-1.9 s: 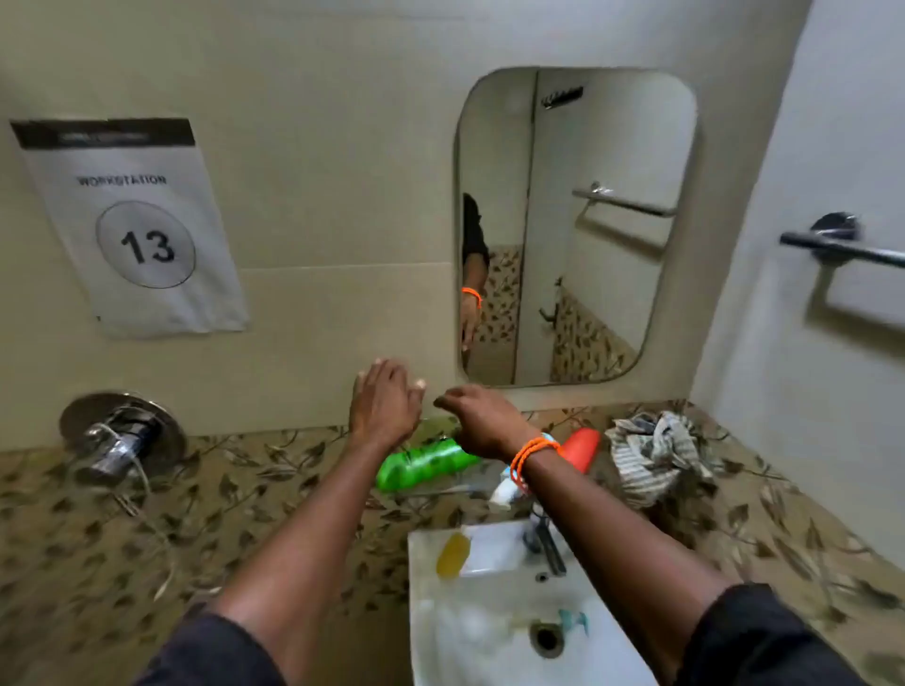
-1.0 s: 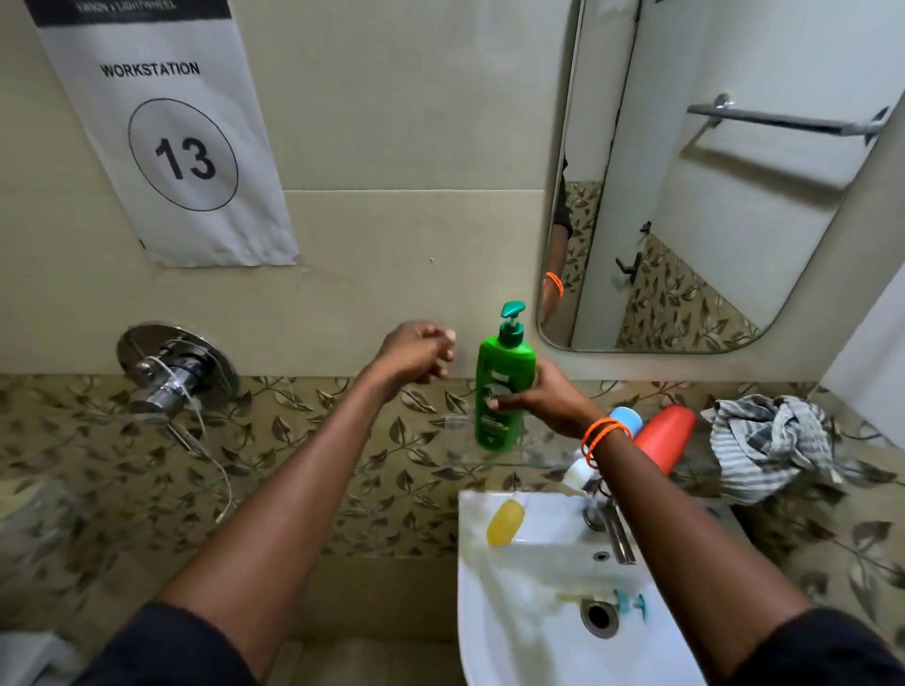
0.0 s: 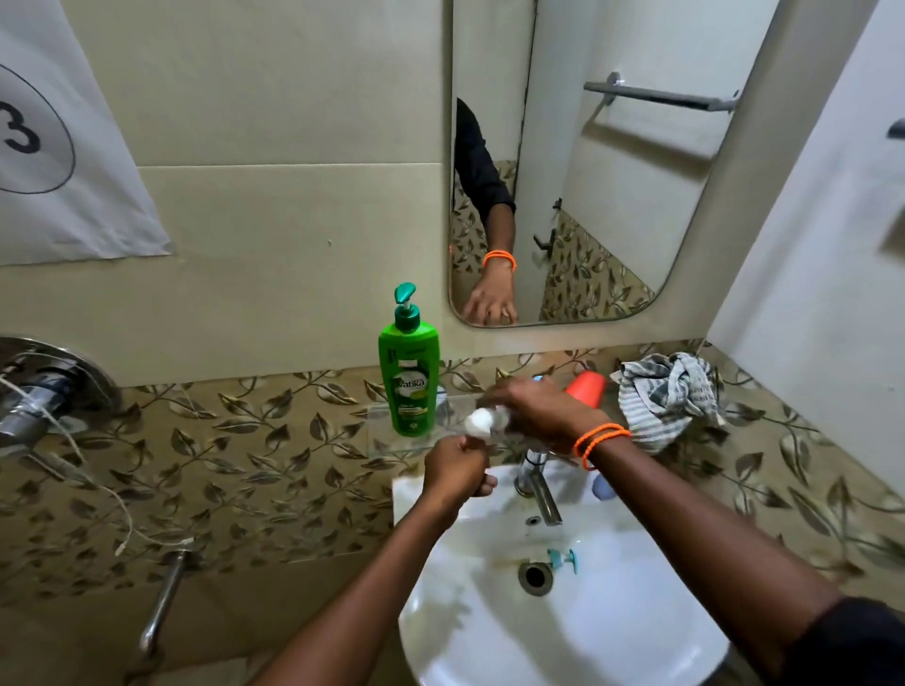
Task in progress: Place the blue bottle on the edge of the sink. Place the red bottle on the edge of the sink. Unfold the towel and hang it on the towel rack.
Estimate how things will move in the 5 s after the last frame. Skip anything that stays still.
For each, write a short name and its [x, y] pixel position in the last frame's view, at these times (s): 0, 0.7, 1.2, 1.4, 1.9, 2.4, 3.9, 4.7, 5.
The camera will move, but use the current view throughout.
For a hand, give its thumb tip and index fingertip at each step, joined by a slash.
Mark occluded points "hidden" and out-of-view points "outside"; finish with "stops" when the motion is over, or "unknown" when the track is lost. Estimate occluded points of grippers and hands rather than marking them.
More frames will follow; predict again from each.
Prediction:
blue bottle with white pump: [502, 413] [491, 379] stops
red shampoo bottle: [581, 393] [581, 393] [570, 406] [570, 369] stops
checkered towel: [667, 396] [667, 396] [667, 396] [667, 396] [667, 396] [667, 396] outside outside outside
left hand: [480, 459]/[489, 453] [476, 422]/[472, 386] [527, 439]/[532, 430] [547, 411]/[529, 392] [561, 399]/[542, 380] [564, 415]/[545, 409] [846, 323]/[820, 324] [889, 505]/[879, 466] [837, 254]/[867, 266]
right hand: [511, 423]/[479, 400] [474, 398]/[493, 350] [569, 432]/[543, 402] [573, 378]/[567, 351] [572, 375]/[564, 347] [618, 366]/[626, 345] outside outside unknown

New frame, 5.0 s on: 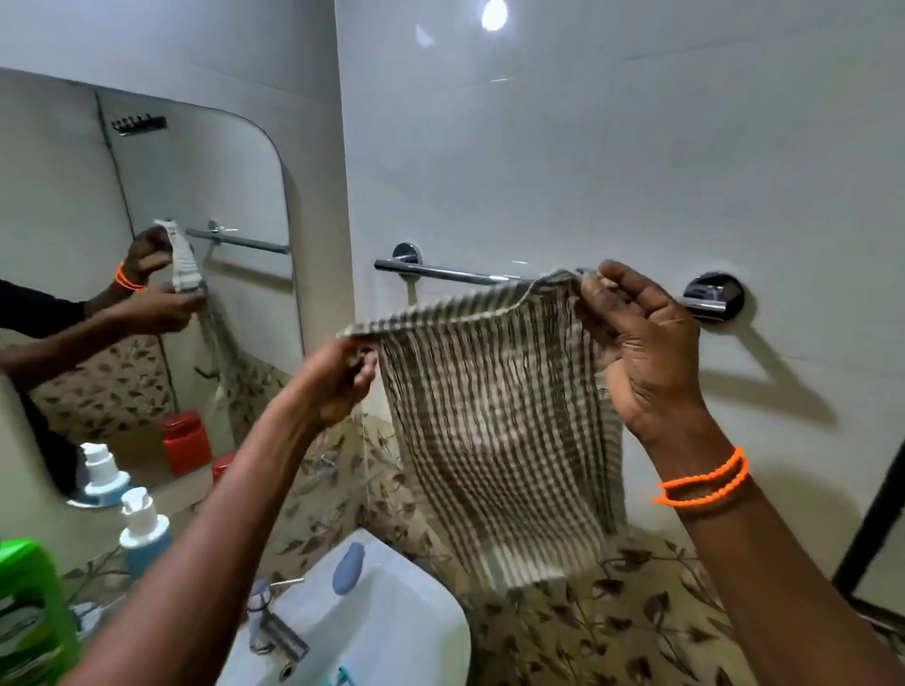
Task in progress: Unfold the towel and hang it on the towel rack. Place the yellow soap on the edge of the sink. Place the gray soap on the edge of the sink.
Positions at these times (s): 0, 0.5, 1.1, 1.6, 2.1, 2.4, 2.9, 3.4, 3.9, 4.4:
checkered towel: [502, 431] [503, 354] [506, 371] [524, 360] [510, 351] stops
left hand: [369, 343]/[383, 347] [501, 251]/[467, 272] [415, 257]/[412, 281] [445, 245]/[431, 285] [396, 403]/[400, 411] [317, 550]/[326, 582] outside outside [297, 629]/[297, 606] [331, 599]/[317, 574]
right hand: [585, 292]/[597, 268] [563, 237]/[577, 232] [589, 278]/[585, 279] [586, 268]/[598, 280] [445, 391]/[453, 397] [359, 536]/[368, 542] outside outside [341, 577]/[333, 567] [350, 568]/[339, 570]

